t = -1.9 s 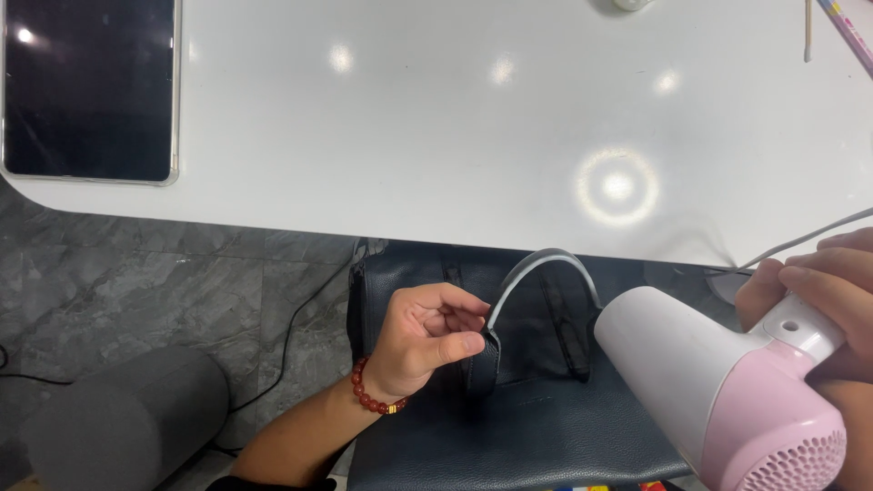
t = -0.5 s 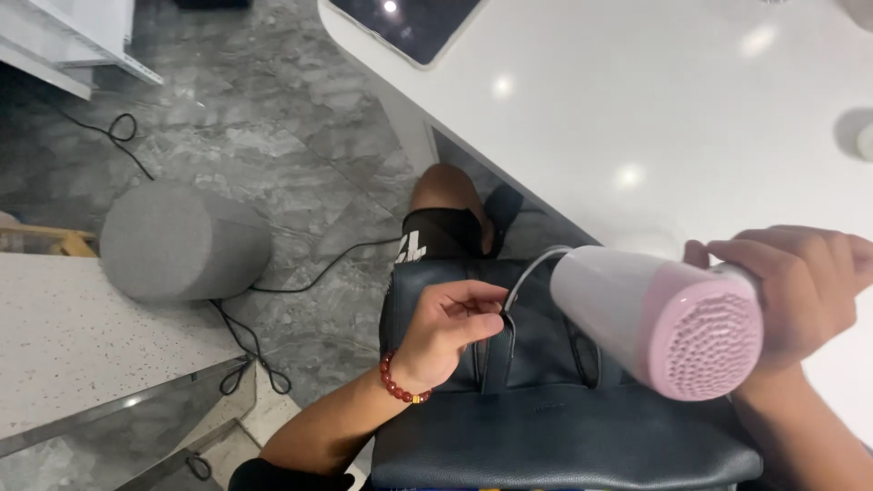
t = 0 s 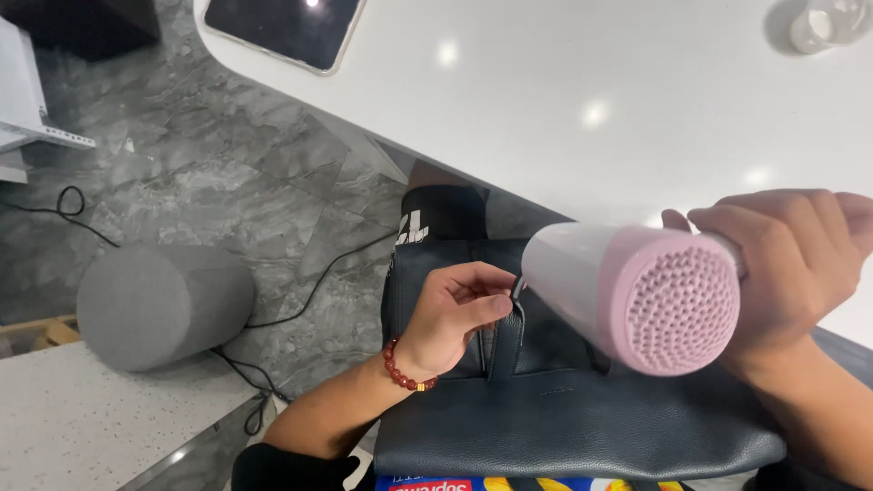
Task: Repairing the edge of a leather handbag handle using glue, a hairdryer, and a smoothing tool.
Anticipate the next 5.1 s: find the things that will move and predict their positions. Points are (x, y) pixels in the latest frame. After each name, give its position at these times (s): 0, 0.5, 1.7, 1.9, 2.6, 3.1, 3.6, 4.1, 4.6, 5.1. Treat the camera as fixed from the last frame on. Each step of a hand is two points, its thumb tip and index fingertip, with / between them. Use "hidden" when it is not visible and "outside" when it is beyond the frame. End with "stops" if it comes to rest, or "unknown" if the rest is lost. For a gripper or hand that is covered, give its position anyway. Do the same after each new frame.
pink and white hairdryer: (638, 293) (647, 312) (700, 313) (684, 317) (680, 294) (772, 321) (677, 326) (776, 360) (764, 402) (784, 461)
dark leather handbag: (557, 378) (569, 385) (580, 383) (578, 383) (579, 383) (577, 381) (574, 386) (579, 383) (568, 378) (564, 375)
left hand: (504, 303)/(512, 285) (530, 297)/(542, 286) (541, 324)/(553, 297) (538, 319)/(549, 293) (535, 322)/(549, 304) (533, 321)/(546, 306) (535, 327)/(547, 311) (534, 320)/(545, 305) (522, 318)/(536, 305) (525, 329)/(541, 316)
right hand: (655, 236)/(700, 226) (688, 258)/(731, 251) (732, 266)/(796, 250) (740, 259)/(797, 247) (729, 243)/(784, 236) (776, 262)/(808, 257) (702, 279)/(779, 251) (719, 299)/(804, 270) (801, 297)/(858, 298) (843, 326)/outside

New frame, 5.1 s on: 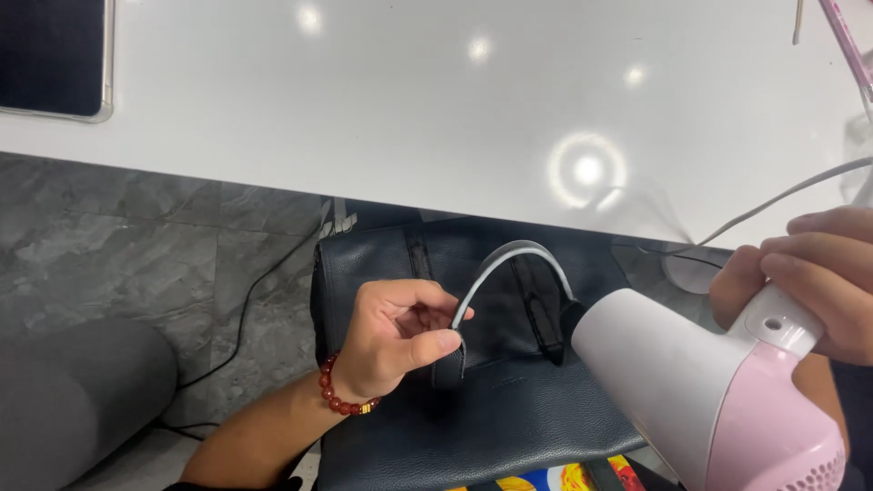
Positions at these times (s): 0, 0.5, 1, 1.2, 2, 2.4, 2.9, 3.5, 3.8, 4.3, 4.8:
pink and white hairdryer: (716, 396) (715, 388) (715, 396) (714, 393) (626, 381) (604, 407) (638, 390) (710, 333) (703, 303) (649, 345) (668, 327)
dark leather handbag: (502, 372) (498, 372) (497, 371) (496, 372) (494, 388) (483, 387) (486, 382) stops
left hand: (452, 337)/(465, 316) (457, 347)/(465, 329) (457, 351)/(461, 334) (459, 352)/(463, 335) (476, 360)/(476, 331) (475, 352)/(477, 324) (472, 344)/(473, 308) (457, 339)/(473, 318) (461, 329)/(473, 309) (457, 324)/(449, 306) (458, 318)/(449, 311)
right hand: (738, 247)/(779, 252) (752, 253)/(790, 250) (724, 269)/(774, 259) (731, 269)/(772, 263) (637, 224)/(670, 209) (617, 242)/(644, 250) (636, 268)/(666, 271) (679, 301)/(735, 247) (668, 316)/(716, 252) (661, 316)/(692, 238) (706, 290)/(732, 216)

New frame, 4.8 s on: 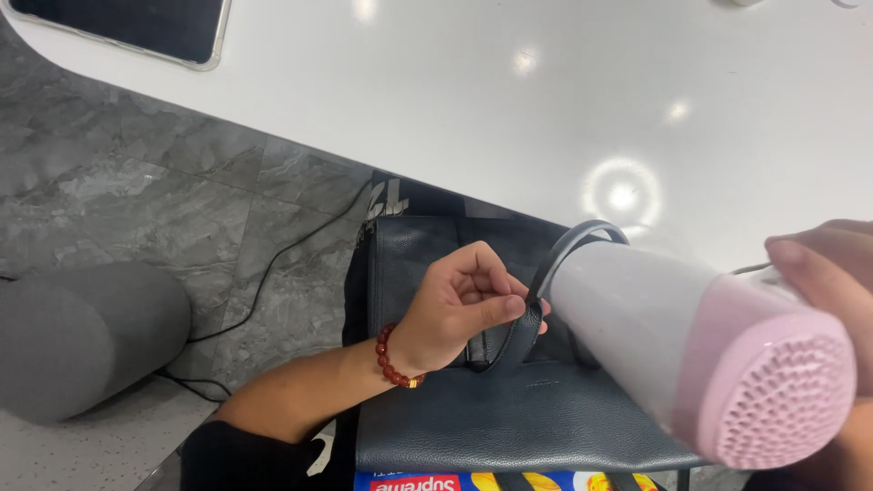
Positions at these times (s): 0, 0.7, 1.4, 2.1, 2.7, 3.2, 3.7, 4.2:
pink and white hairdryer: (709, 348) (625, 292) (646, 254) (698, 244) (720, 323) (742, 342) (760, 340) (768, 345)
dark leather handbag: (539, 367) (549, 375) (558, 366) (561, 365) (556, 369) stops
left hand: (516, 302)/(507, 294) (510, 300)/(494, 286) (509, 297)/(496, 281) (504, 294)/(491, 280) (501, 294)/(489, 281) (505, 296)/(494, 285) stops
right hand: (755, 317)/(794, 248) (674, 250)/(717, 196) (699, 220)/(747, 158) (723, 236)/(813, 163) (755, 309)/(793, 225) (801, 326)/(791, 242) (809, 338)/(776, 267) (816, 329)/(784, 269)

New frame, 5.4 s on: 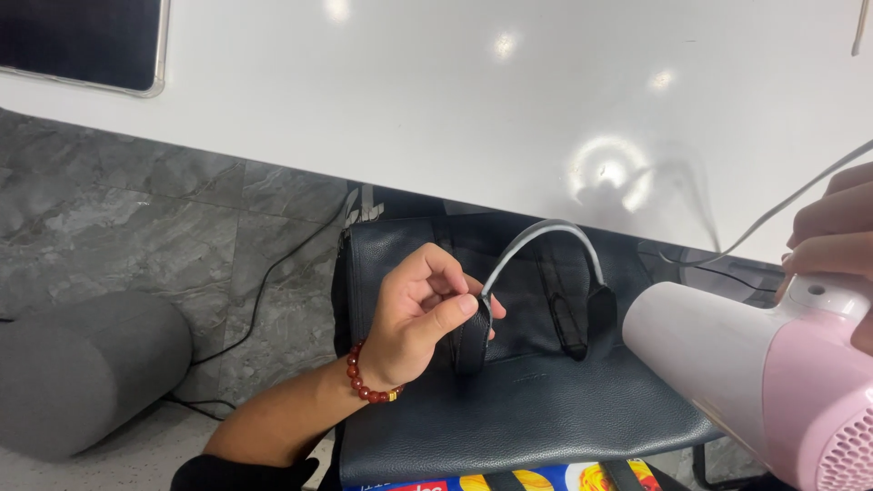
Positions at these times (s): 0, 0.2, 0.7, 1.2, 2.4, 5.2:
pink and white hairdryer: (772, 375) (766, 368) (742, 309) (580, 345) (601, 300) hidden
dark leather handbag: (525, 361) (526, 362) (530, 358) (510, 379) (524, 366) (536, 366)
right hand: (818, 321)/(793, 278) (814, 316)/(787, 261) (803, 279)/(763, 213) (619, 281)/(626, 217) (624, 270)/(661, 187) unknown

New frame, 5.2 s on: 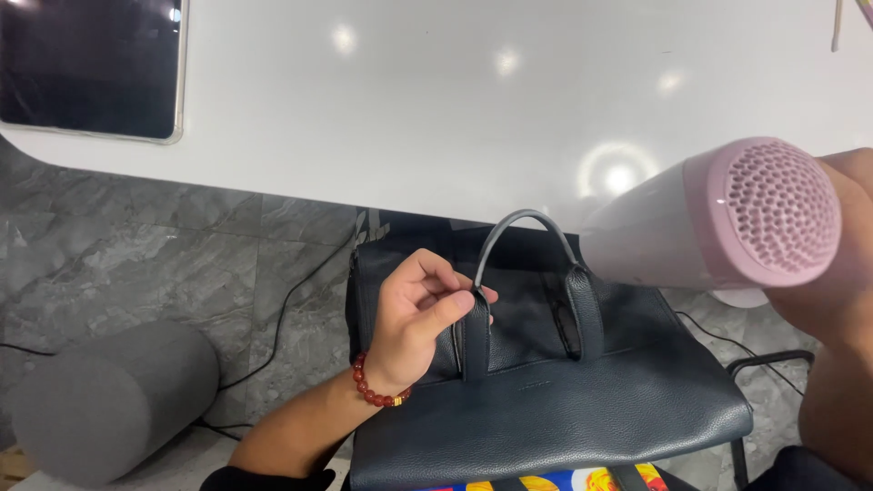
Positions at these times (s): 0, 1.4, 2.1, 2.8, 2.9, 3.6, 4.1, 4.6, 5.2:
pink and white hairdryer: hidden (638, 314) (680, 361) (667, 193) (684, 186) (705, 159) (673, 159) (642, 194) (605, 288)
left hand: (464, 296)/(454, 284) (483, 299)/(486, 278) (478, 289)/(482, 271) (474, 285)/(479, 268) (474, 285)/(479, 267) (475, 283)/(481, 262) (482, 288)/(482, 263) (485, 290)/(480, 283) (485, 294)/(480, 281)

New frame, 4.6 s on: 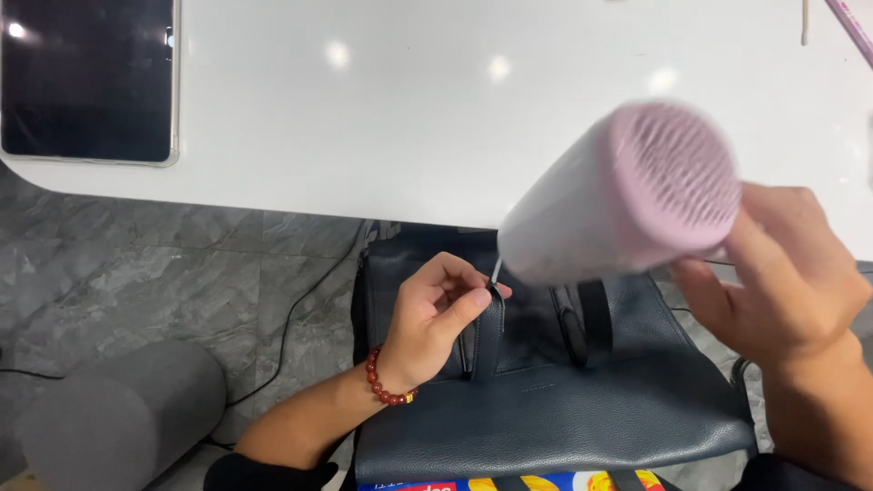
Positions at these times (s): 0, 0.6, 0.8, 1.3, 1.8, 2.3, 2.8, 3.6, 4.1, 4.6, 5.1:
pink and white hairdryer: (625, 198) (583, 292) (597, 282) (594, 286) (700, 274) (872, 120) (850, 82) (843, 85) stops
dark leather handbag: (539, 367) (539, 374) (537, 374) (540, 371) (545, 373) (560, 369) (574, 361) (562, 359) (559, 360) (561, 354) (553, 375)
left hand: (483, 296)/(479, 289) (483, 300)/(479, 287) (485, 305)/(479, 289) (486, 307)/(480, 294) (481, 306)/(478, 291) (479, 303)/(474, 291) (486, 314)/(478, 301) (488, 310)/(481, 294) (481, 299)/(476, 289) (482, 314)/(477, 296) (491, 303)/(484, 277)
right hand: (659, 234)/(697, 183) (632, 267)/(660, 225) (643, 270)/(670, 230) (650, 253)/(672, 223) (703, 282)/(768, 230) (812, 211)/(860, 170) (820, 168)/(867, 136) (616, 317)/(594, 304) (623, 322)/(598, 329) (625, 340)/(604, 330) (613, 300)/(590, 296)

